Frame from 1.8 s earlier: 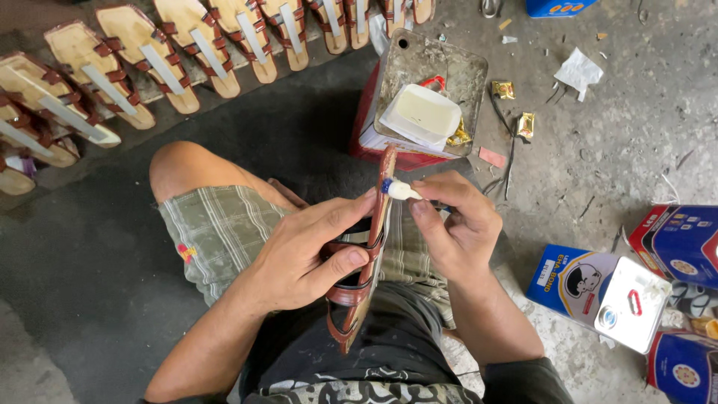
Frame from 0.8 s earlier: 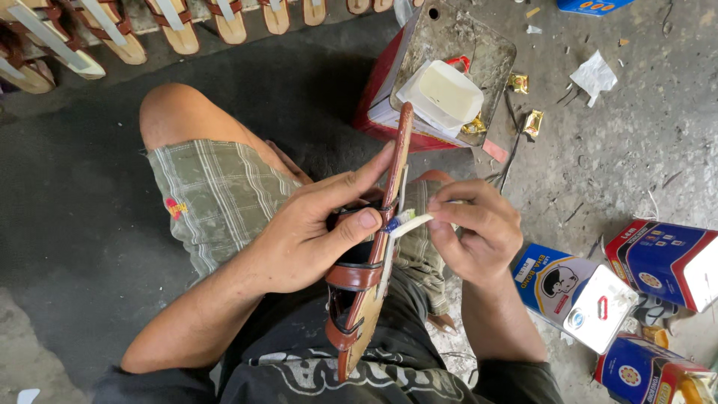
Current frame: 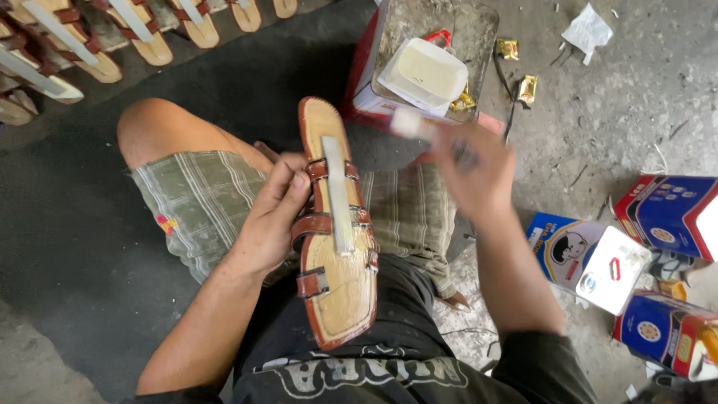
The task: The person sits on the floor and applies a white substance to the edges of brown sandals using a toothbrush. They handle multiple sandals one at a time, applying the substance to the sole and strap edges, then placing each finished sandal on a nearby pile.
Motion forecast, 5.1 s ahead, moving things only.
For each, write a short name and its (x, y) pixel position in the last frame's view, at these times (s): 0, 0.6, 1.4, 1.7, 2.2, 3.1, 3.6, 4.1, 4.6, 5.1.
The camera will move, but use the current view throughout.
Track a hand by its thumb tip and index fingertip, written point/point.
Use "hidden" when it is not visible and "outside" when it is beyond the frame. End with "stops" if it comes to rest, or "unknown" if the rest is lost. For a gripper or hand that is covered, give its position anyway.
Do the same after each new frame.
white and blue toothbrush: (447, 144) (487, 123) (407, 218) (407, 216) (410, 237) (414, 245) (414, 252) (410, 258) (408, 268) (412, 240)
brown strapped sandal: (338, 222) (338, 223) (376, 240) (373, 233) (374, 217) (368, 213) (373, 201) (374, 194) (365, 189) (366, 199)
left hand: (304, 176)/(321, 170) (300, 186)/(321, 192) (345, 209)/(353, 206) (344, 211)/(352, 204) (343, 204)/(349, 193) (336, 197)/(341, 188) (337, 186)/(344, 177) (338, 180)/(342, 176) (330, 174)/(335, 170) (336, 188)/(345, 179)
right hand: (434, 143)/(437, 135) (465, 114)/(469, 109) (408, 218)/(408, 209) (408, 219)/(409, 210) (407, 237)/(409, 230) (408, 244)/(414, 235) (411, 253)/(417, 245) (408, 256)/(411, 250) (407, 261)/(410, 256) (407, 235)/(408, 225)

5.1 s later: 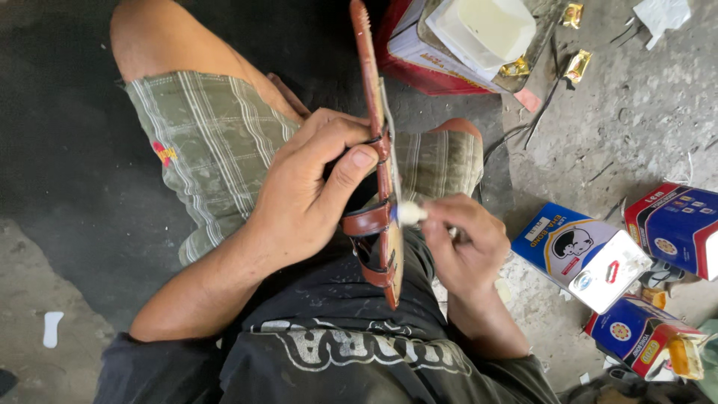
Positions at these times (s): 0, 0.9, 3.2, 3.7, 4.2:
white and blue toothbrush: (435, 221) (606, 186) (460, 174) (455, 178) (414, 177)
brown strapped sandal: (380, 168) (429, 132) outside stops
left hand: (365, 156)/(375, 147) (335, 279)/(329, 248) unknown
right hand: (430, 214)/(433, 204) (483, 218)/(514, 138) (431, 166)/(428, 148) (425, 167)/(421, 151) (385, 170)/(385, 154)

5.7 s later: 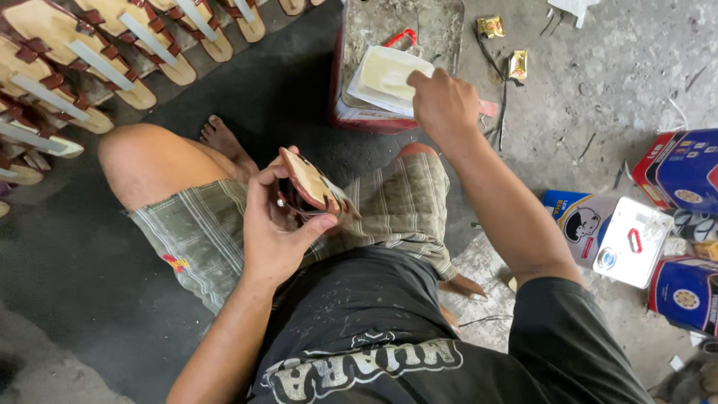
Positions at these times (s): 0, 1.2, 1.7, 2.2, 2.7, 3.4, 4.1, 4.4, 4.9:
white and blue toothbrush: (440, 92) (393, 228) (395, 233) (402, 229) (399, 224) (406, 212) (416, 219) (420, 175) (399, 212)
brown strapped sandal: (314, 191) (335, 189) (337, 200) (342, 222) (344, 224) (358, 252) (350, 252) stops
left hand: (332, 217)/(289, 167) (356, 253)/(336, 224) (356, 258)/(329, 216) (357, 270)/(325, 207) (360, 277)/(328, 191) (357, 281)/(352, 178) (343, 258)/(346, 174) (340, 254)/(343, 173) (319, 223)/(326, 156)
right hand: (424, 90)/(414, 83) (394, 227)/(390, 217) (393, 237)/(390, 228) (398, 228)/(396, 219) (397, 225)/(397, 217) (407, 210)/(409, 204) (424, 211)/(421, 205) (424, 181)/(423, 169) (403, 211)/(403, 206)

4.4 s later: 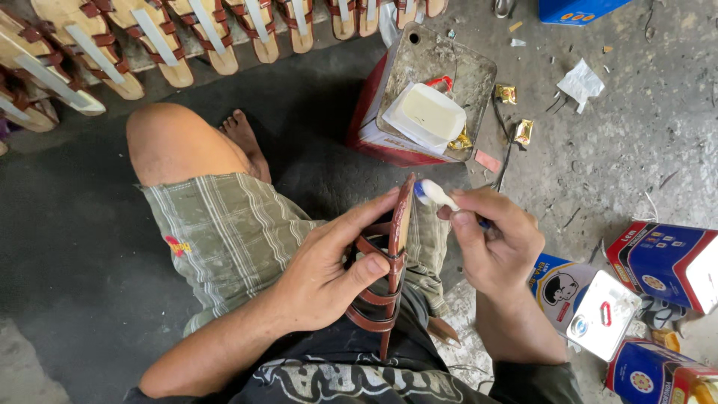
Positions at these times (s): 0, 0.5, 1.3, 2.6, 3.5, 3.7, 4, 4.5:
white and blue toothbrush: (453, 205) (428, 236) (399, 251) (443, 187) (409, 238) (411, 247) (415, 255) (413, 233)
brown strapped sandal: (390, 264) (383, 266) (360, 264) (352, 251) (370, 257) (368, 257) (363, 250) (370, 265)
left hand: (388, 263)/(391, 191) (368, 231)/(374, 174) (335, 216)/(362, 176) (345, 246)/(330, 176) (366, 254)/(349, 176) (361, 247)/(343, 173) (359, 244)/(336, 168) (364, 264)/(346, 181)
right hand: (456, 211)/(458, 200) (430, 237)/(434, 231) (410, 241)/(410, 235) (444, 191)/(440, 181) (408, 237)/(411, 232) (408, 243)/(414, 239) (416, 247)/(420, 243) (415, 235)/(417, 230)

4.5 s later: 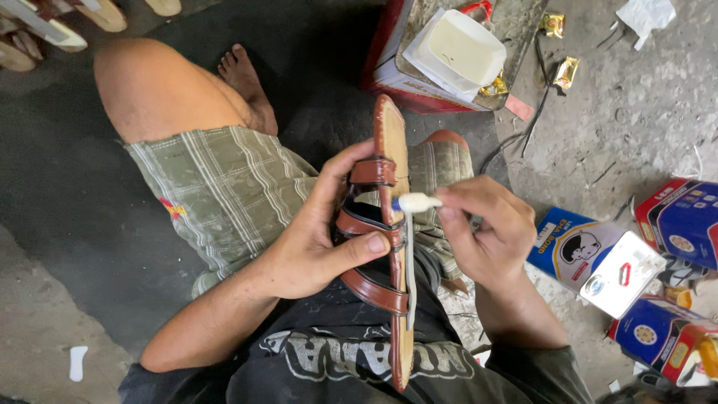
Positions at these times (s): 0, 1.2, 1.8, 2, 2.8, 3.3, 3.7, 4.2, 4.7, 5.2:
white and blue toothbrush: (441, 202) (445, 210) (505, 65) (500, 68) (435, 178) (429, 203) (425, 219) (435, 200) (428, 199) (416, 242)
brown strapped sandal: (390, 239) (353, 113) (327, 132) (323, 131) (386, 135) (379, 122) (377, 116) (380, 119) (383, 117) (369, 110)
left hand: (384, 238)/(365, 140) (315, 185)/(355, 139) (303, 158)/(340, 142) (294, 152)/(341, 143) (359, 187)/(390, 191) (355, 185)/(379, 141) (354, 181)/(374, 133) (360, 181)/(381, 140) (357, 159)/(383, 119) (341, 128)/(392, 127)
right hand: (442, 204)/(445, 199) (407, 218)/(405, 196) (487, 63)/(484, 55) (487, 68)/(484, 59) (435, 176)/(439, 171) (427, 197)/(431, 191) (423, 210)/(428, 207) (438, 200)/(441, 197) (424, 206)/(430, 203) (390, 210)/(416, 204)

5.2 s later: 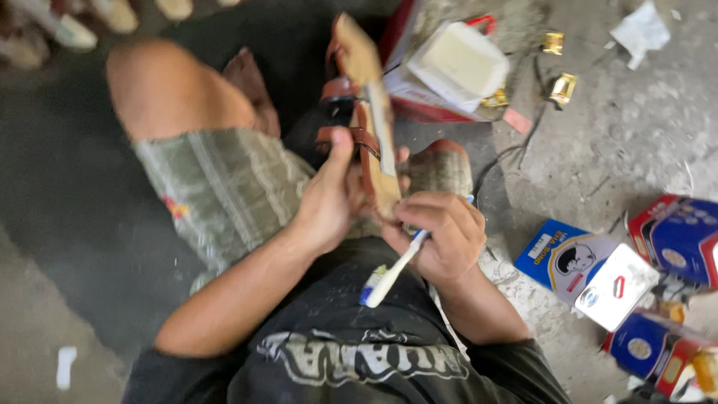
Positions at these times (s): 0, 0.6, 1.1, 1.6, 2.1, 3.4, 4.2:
white and blue toothbrush: (413, 248) (468, 159) (494, 90) (425, 209) (410, 223) (447, 183) (445, 181)
brown strapped sandal: (365, 118) (369, 174) (352, 152) (366, 146) (364, 141) (392, 214) (389, 211)
left hand: (337, 136)/(389, 135) (377, 199)/(350, 163) (364, 188)/(329, 132) (372, 196)/(348, 191) (372, 187)/(359, 173) (395, 245)/(393, 147) (379, 206)/(388, 196)
right hand: (387, 216)/(412, 210) (445, 154)/(461, 136) (481, 92)/(477, 83) (424, 212)/(419, 194) (406, 229)/(406, 218) (440, 187)/(447, 177) (444, 186)/(450, 179)

